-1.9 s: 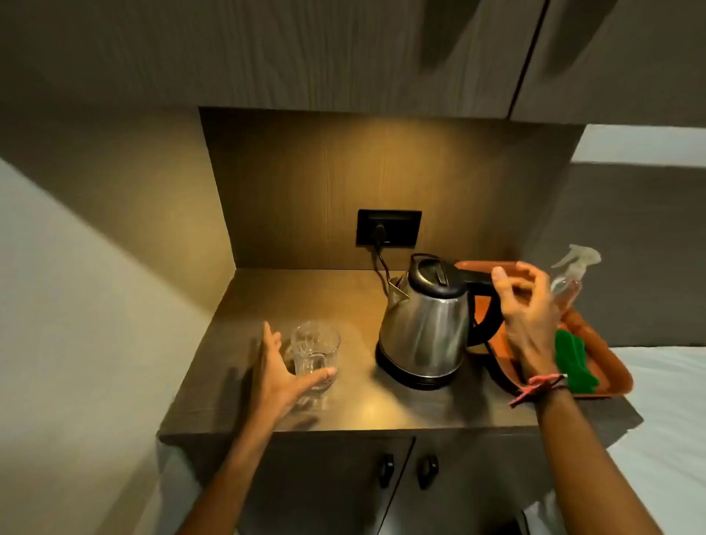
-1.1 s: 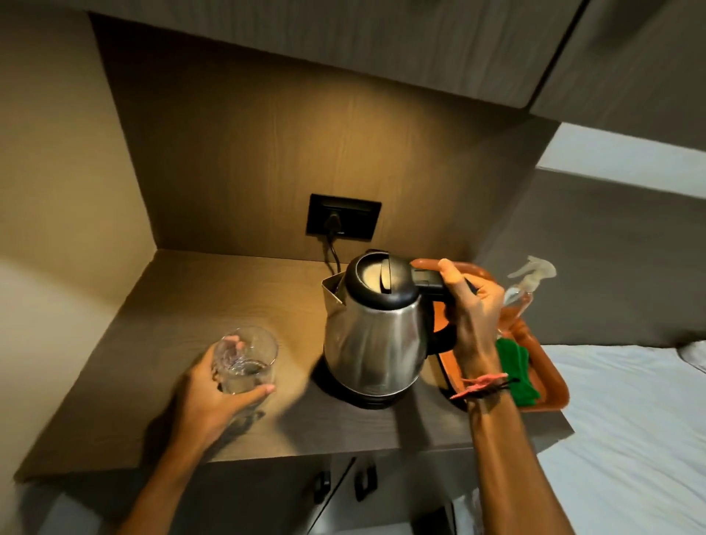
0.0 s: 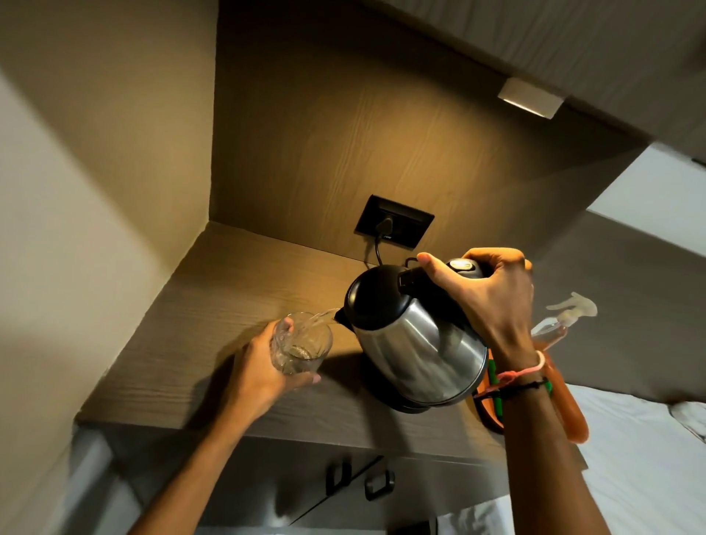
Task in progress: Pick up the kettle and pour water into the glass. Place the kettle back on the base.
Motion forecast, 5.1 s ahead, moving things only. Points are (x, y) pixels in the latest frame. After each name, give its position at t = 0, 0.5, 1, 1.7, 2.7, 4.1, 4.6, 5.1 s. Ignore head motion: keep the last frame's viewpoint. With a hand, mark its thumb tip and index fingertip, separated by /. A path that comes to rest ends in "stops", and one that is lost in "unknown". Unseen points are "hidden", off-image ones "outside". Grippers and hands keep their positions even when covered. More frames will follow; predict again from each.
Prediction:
stainless steel electric kettle: (417, 336) (416, 339) (408, 337) (412, 339) (463, 336) (446, 337) (440, 348) (456, 341)
left hand: (323, 385)/(293, 327) (321, 381)/(289, 323) (322, 383)/(295, 327) (324, 385)/(294, 324) (363, 340)/(323, 254) (419, 337)/(381, 262) (416, 334)/(379, 259) (521, 351)/(501, 262)
right hand: (423, 254)/(450, 282) (409, 260)/(448, 290) (394, 262)/(457, 289) (400, 264)/(448, 291) (553, 291)/(543, 337) (514, 298)/(516, 339) (512, 311)/(507, 350) (533, 364)/(536, 348)

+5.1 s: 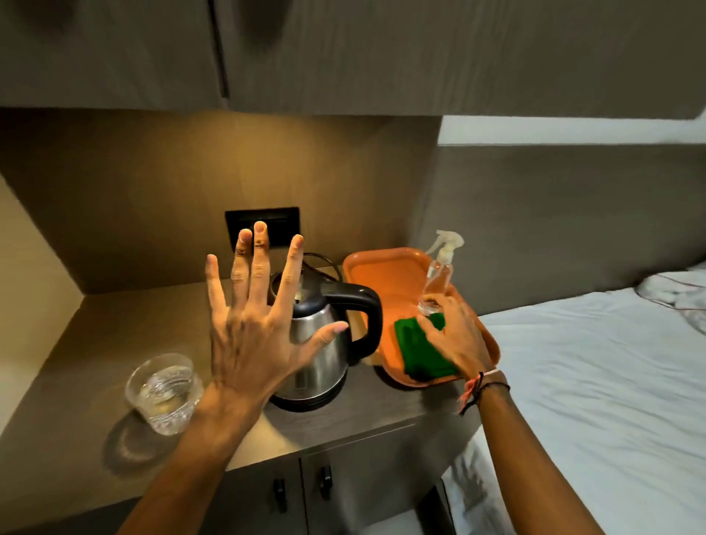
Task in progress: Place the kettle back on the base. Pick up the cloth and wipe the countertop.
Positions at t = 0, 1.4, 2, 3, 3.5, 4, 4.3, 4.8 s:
clear drinking glass: (167, 394) (167, 394) (167, 394) (59, 386) (78, 371) (88, 379) (151, 387) (172, 390)
green cloth: (424, 346) (259, 357) (267, 377) (207, 401) (212, 420) (164, 471) (277, 428) (289, 430)
left hand: (340, 316)/(291, 240) (215, 349)/(213, 325) (199, 415)/(114, 381) (88, 393)/(54, 352) (103, 380)/(66, 339) (109, 387)/(73, 352) (170, 401)/(136, 362) (189, 409)/(151, 367)
right hand: (417, 315)/(421, 297) (259, 311)/(255, 306) (251, 391)/(260, 350) (146, 421)/(191, 374) (190, 441)/(206, 402) (122, 499)/(131, 473) (278, 394)/(263, 388) (294, 393)/(274, 390)

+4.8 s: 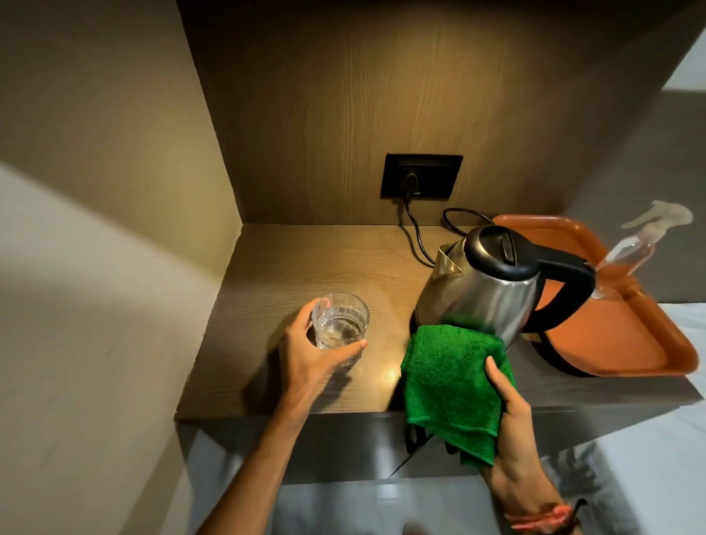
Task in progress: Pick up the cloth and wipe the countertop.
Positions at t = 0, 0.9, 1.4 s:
green cloth: (456, 389) (578, 389) (666, 353)
left hand: (363, 349)/(322, 303) (551, 374)/(535, 332) (640, 355)/(643, 313)
right hand: (483, 357)/(454, 349) (597, 370)/(578, 346) (667, 332)/(689, 331)

